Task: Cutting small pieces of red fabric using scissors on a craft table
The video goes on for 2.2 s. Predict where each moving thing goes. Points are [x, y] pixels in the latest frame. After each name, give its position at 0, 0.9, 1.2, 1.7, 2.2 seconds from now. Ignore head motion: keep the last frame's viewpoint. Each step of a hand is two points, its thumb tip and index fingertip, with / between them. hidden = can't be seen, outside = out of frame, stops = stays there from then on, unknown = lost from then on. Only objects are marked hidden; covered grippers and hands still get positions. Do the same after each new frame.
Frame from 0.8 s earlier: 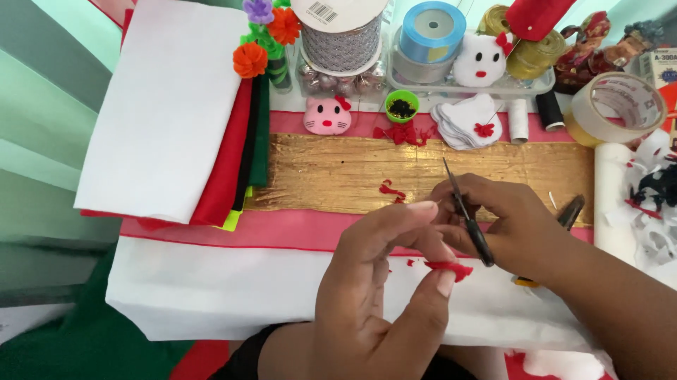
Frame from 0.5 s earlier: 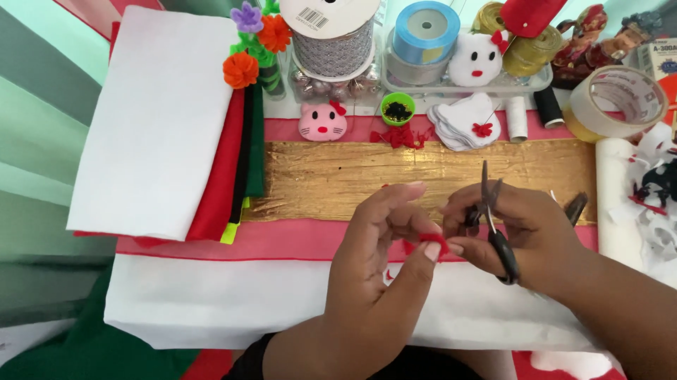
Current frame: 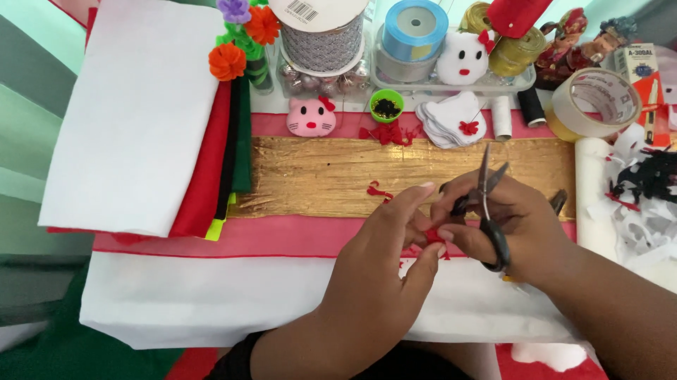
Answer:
black-handled scissors: [486, 210] [494, 212] [510, 187] [505, 197] [491, 208]
small red fabric piece: [435, 235] [441, 234] [451, 213] [443, 227] [440, 234]
left hand: [436, 249]/[427, 189] [426, 245]/[427, 189] stops
right hand: [444, 234]/[446, 208] [451, 230]/[454, 211] [458, 208]/[470, 186] [454, 219]/[465, 195] [450, 233]/[455, 212]

